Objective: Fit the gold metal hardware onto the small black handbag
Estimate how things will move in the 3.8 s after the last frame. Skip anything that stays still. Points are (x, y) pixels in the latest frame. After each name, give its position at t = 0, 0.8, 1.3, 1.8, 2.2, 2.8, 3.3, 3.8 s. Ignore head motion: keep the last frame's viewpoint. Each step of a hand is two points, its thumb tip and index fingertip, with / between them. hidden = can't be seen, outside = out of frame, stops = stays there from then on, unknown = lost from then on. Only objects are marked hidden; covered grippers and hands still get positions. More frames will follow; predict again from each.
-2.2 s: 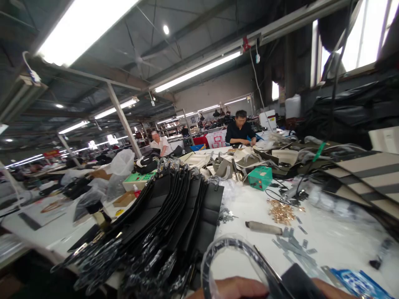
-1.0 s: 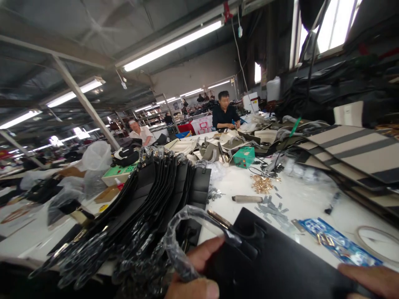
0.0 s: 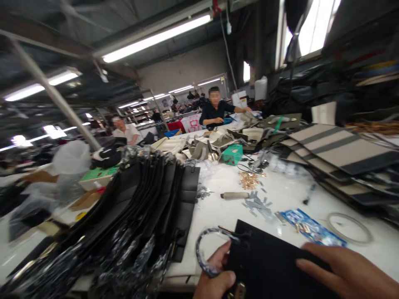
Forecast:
small black handbag panel with wrapped handle: (274, 267) (280, 264) (242, 230) (268, 258) (262, 248) (217, 236) (228, 241) (242, 252)
small gold metal hardware: hidden hidden hidden (250, 182) (244, 181) (217, 222) (213, 209) (213, 209)
left hand: (232, 275)/(231, 242) (223, 240)/(224, 224) (218, 243)/(224, 231) (217, 227)/(217, 218) (216, 230)/(216, 219) (220, 235)/(217, 219) (215, 214)/(214, 210) (214, 212)/(212, 208)
right hand: (298, 258)/(295, 250) (252, 188)/(250, 188) (245, 186)/(244, 185) (250, 187)/(249, 185) (246, 186)/(244, 188) unknown

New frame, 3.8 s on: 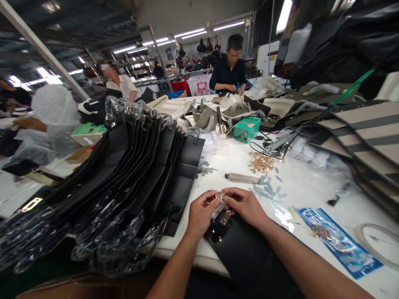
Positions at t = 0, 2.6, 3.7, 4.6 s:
small black handbag panel with wrapped handle: (249, 253) (235, 223) (260, 257) (269, 273)
small gold metal hardware: (219, 196) hidden (238, 189) (237, 193)
left hand: (220, 200)/(218, 193) (230, 208)/(230, 198) (222, 200)/(216, 186) (236, 246)/(233, 233)
right hand: (223, 198)/(221, 195) (231, 203)/(230, 206) (240, 192)/(235, 189) (245, 199)/(238, 192)

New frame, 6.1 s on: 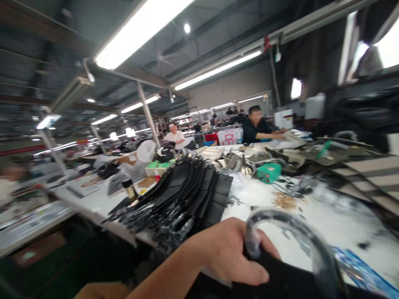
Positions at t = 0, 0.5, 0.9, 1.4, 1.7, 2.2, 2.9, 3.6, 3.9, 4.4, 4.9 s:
small black handbag panel with wrapped handle: (296, 281) (277, 272) (273, 259) (270, 255) (268, 257) (268, 258) (268, 259) (271, 262) stops
small gold metal hardware: hidden outside (279, 239) (274, 237) (271, 239) (269, 237) (266, 241) (267, 242) stops
left hand: (272, 291)/(283, 271) (264, 258)/(270, 255) (261, 242)/(262, 238) (257, 235)/(260, 235) (255, 239)/(261, 236) (255, 240)/(263, 237) (255, 240)/(264, 236) stops

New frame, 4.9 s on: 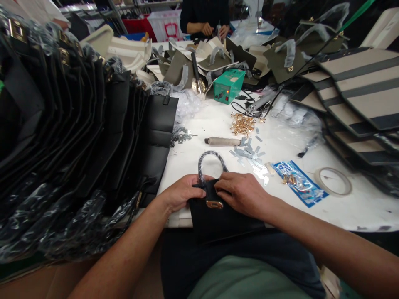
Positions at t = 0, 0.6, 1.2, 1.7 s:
left hand: (207, 199)/(217, 183) (206, 200)/(217, 183) (215, 197)/(217, 186) (218, 196)/(218, 185)
right hand: (220, 193)/(219, 194) (220, 195)/(219, 198) (221, 197)/(222, 194) (227, 198)/(227, 196)

